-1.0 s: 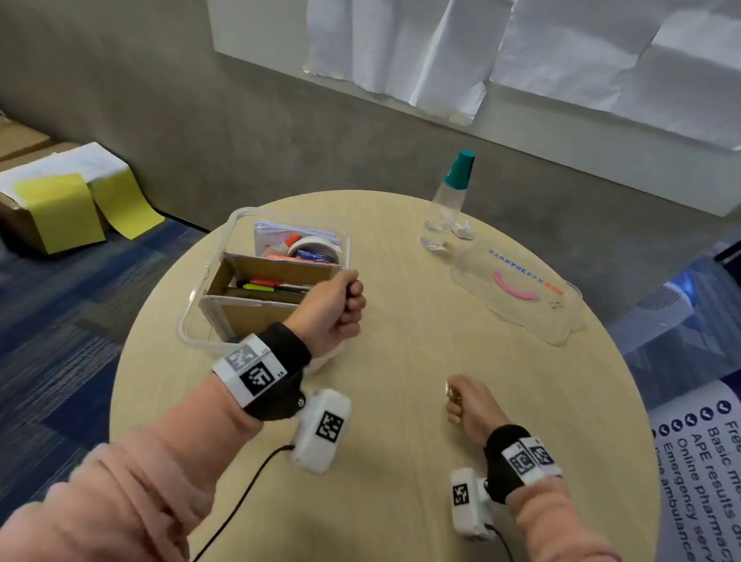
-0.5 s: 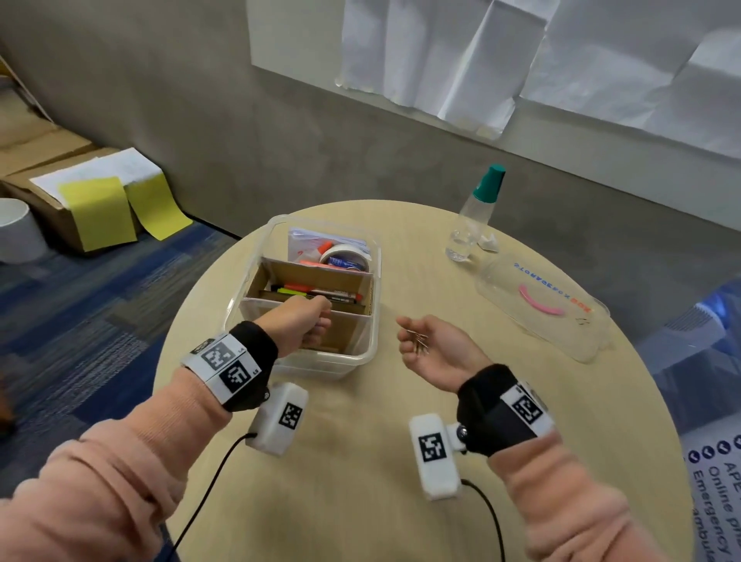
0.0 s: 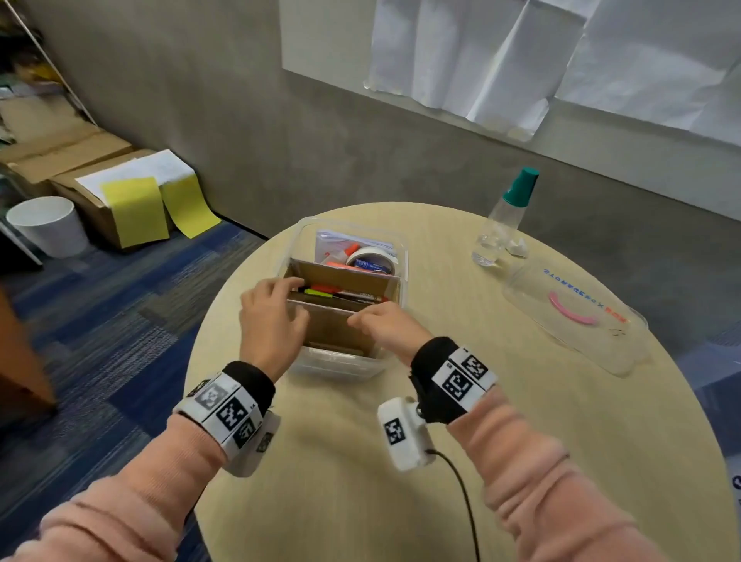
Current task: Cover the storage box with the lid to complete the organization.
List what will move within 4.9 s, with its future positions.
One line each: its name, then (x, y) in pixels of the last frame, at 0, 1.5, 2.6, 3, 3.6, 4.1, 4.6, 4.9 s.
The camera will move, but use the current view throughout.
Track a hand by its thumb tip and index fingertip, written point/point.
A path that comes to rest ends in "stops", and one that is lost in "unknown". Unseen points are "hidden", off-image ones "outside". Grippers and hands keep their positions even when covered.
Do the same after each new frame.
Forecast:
clear plastic storage box: (343, 297) (474, 323) (473, 318) (470, 326) stops
clear lid with pink handle: (574, 311) (574, 311) (591, 328) (697, 228) (499, 251) (472, 309) (467, 311) (464, 310)
left hand: (301, 301)/(299, 276) (397, 333)/(388, 316) (390, 318)/(385, 296) (391, 315)/(388, 296) (391, 225)/(402, 220) (393, 295)/(384, 296) (392, 303)/(390, 253) (411, 294)/(387, 265)
right hand: (357, 319)/(346, 313) (458, 374)/(460, 364) (601, 370)/(595, 358) outside (633, 204)/(629, 204) (560, 324)/(569, 305) (551, 319)/(558, 287) (546, 315)/(542, 295)

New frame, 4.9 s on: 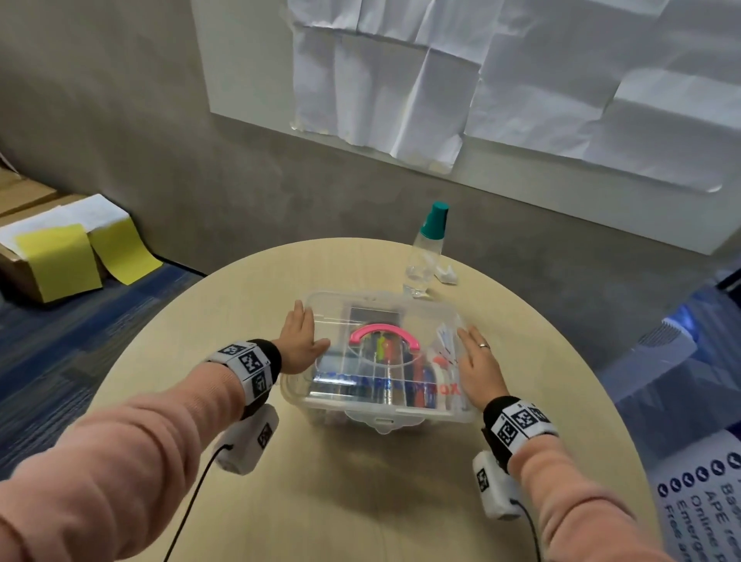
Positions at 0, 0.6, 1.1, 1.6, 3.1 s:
left hand: (325, 341)/(302, 310) (327, 337)/(300, 324) (381, 423)/(388, 359) (387, 349)/(385, 342) (367, 373)/(368, 353)
right hand: (462, 348)/(459, 327) (475, 350)/(467, 351) (384, 423)/(391, 361) (405, 389)/(413, 350) (403, 385)/(407, 360)

